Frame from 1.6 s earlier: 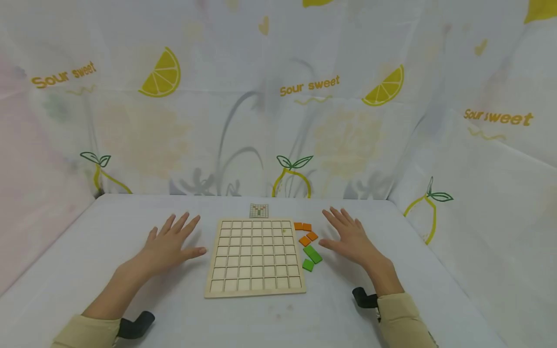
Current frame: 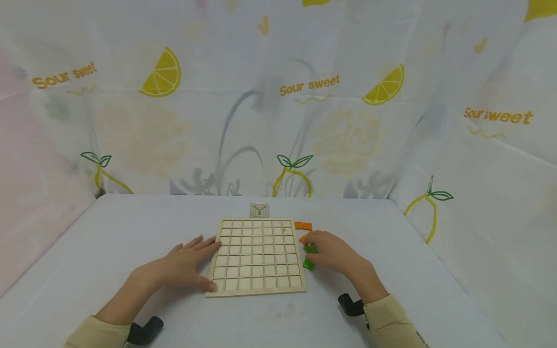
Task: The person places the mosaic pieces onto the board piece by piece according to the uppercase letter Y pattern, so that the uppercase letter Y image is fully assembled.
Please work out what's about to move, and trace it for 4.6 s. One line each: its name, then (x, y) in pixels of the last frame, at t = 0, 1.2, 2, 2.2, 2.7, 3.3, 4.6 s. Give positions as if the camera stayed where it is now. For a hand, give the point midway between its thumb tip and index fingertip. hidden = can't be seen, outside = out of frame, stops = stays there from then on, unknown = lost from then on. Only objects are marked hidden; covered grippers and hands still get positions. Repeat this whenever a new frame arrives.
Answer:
green square mosaic tile: (310, 249) (308, 249) (311, 247) (309, 246) (303, 242) (292, 246) (264, 266)
right hand: (300, 252) (302, 252) (307, 251) (306, 249) (300, 247) (291, 251) (263, 270)

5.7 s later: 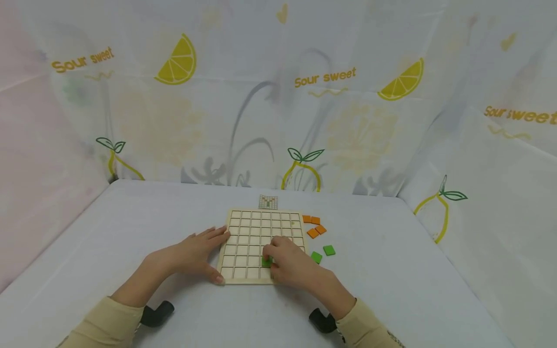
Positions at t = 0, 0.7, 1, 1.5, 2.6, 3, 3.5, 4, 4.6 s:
right hand: (265, 266) (264, 265) (264, 265) (263, 263) (263, 266) (266, 266) (269, 264) (275, 258) (291, 251)

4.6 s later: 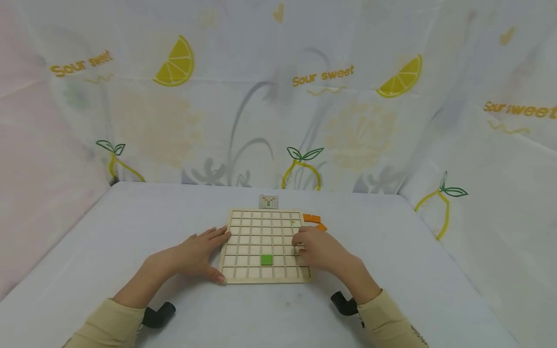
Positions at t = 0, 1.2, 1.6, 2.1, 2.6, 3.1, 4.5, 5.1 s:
green square mosaic tile: hidden (314, 254) (316, 255) (316, 255) (316, 253) (314, 251) (305, 238) (298, 236)
right hand: (292, 250) (312, 255) (315, 257) (316, 257) (315, 256) (314, 253) (302, 241) (295, 239)

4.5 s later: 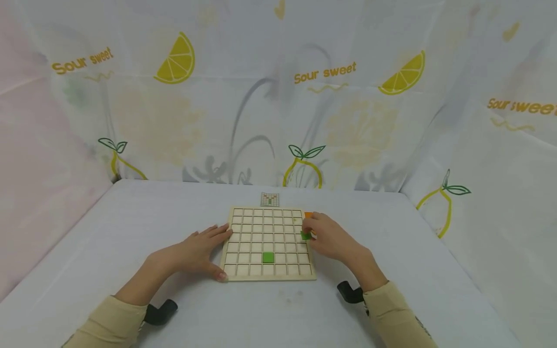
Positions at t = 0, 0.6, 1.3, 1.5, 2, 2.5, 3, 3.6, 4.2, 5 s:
green square mosaic tile: (306, 236) (299, 234) (289, 238) (287, 239) (280, 242) (275, 248) (273, 249) (271, 248) stops
right hand: (304, 239) (297, 237) (288, 242) (285, 243) (277, 246) (272, 251) (271, 251) (267, 251) stops

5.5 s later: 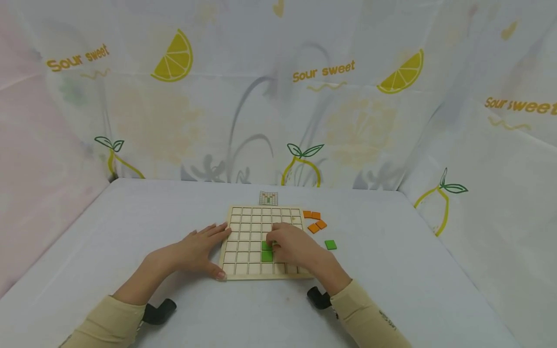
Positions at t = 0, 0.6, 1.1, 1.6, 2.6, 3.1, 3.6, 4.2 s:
right hand: (266, 249) (272, 243) (279, 242) (288, 240) (308, 236) (318, 237) (324, 243) (326, 245)

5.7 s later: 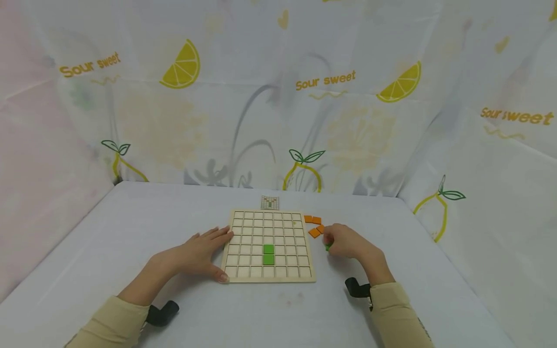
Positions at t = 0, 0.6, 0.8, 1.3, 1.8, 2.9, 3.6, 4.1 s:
green square mosaic tile: (329, 247) (328, 247) (327, 246) (324, 242) (318, 239) (302, 238) (291, 241) (286, 240)
right hand: (327, 249) (326, 249) (325, 248) (321, 245) (315, 243) (301, 242) (288, 244) (282, 243)

